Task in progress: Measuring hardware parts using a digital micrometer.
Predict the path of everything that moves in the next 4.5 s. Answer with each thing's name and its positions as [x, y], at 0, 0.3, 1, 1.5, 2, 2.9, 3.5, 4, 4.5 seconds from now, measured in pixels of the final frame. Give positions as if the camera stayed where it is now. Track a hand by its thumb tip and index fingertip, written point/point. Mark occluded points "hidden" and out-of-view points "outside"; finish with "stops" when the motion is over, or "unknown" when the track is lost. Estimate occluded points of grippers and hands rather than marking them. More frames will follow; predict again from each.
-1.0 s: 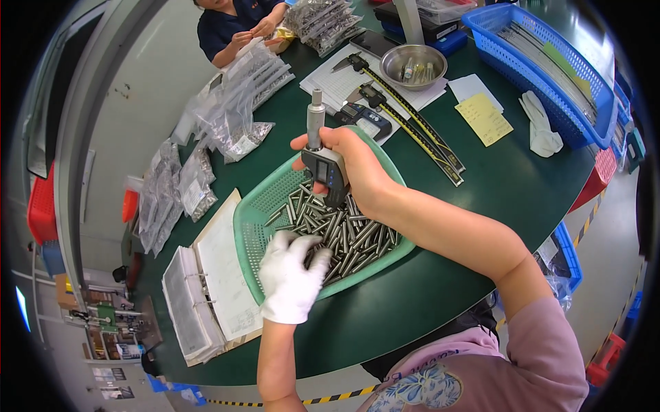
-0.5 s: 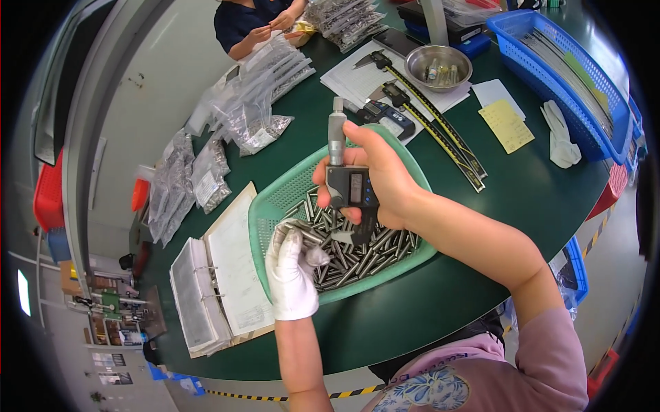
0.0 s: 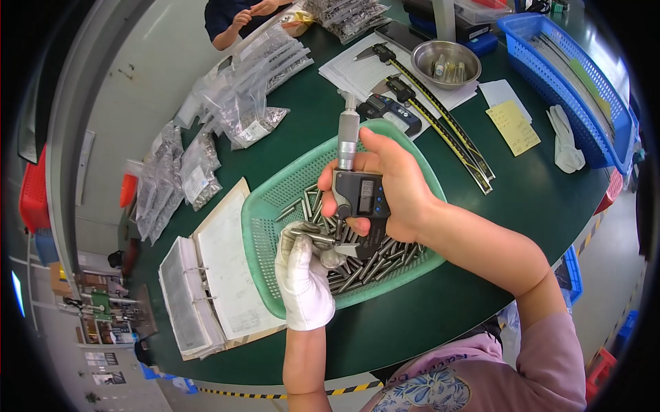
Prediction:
digital micrometer: [357, 194] [357, 194] [355, 196] [354, 198] [354, 196] [360, 195] [357, 197] [360, 186] [367, 169]
left hand: [301, 234]/[309, 227] [302, 236]/[309, 227] [301, 239]/[309, 228] [308, 237]/[311, 229] [310, 238]/[311, 228] [323, 239]/[324, 227] [316, 244]/[321, 229] [317, 248]/[314, 242] [351, 237]/[340, 231]
right hand: [364, 127]/[327, 181] [362, 129]/[328, 181] [362, 121]/[324, 186] [358, 125]/[321, 189] [355, 127]/[322, 189] [360, 134]/[330, 186] [349, 129]/[327, 191] [364, 125]/[329, 176] [379, 119]/[338, 152]

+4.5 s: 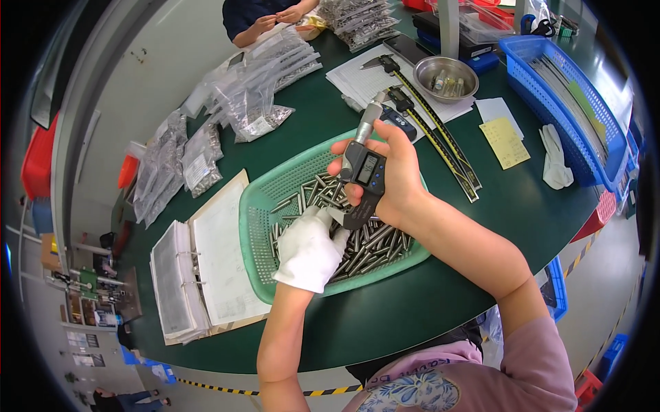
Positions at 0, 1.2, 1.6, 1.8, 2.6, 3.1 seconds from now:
digital micrometer: [362, 168] [350, 193] [347, 196] stops
steel dowel pin: hidden [327, 239] [322, 239] stops
left hand: [342, 233]/[332, 225] [325, 239]/[322, 229] [329, 246]/[314, 227] [315, 246]/[311, 221] [323, 249]/[304, 224] [327, 251]/[307, 224]
right hand: [377, 123]/[337, 150] [352, 135]/[324, 187] [348, 134]/[319, 193] [345, 135]/[318, 200] stops

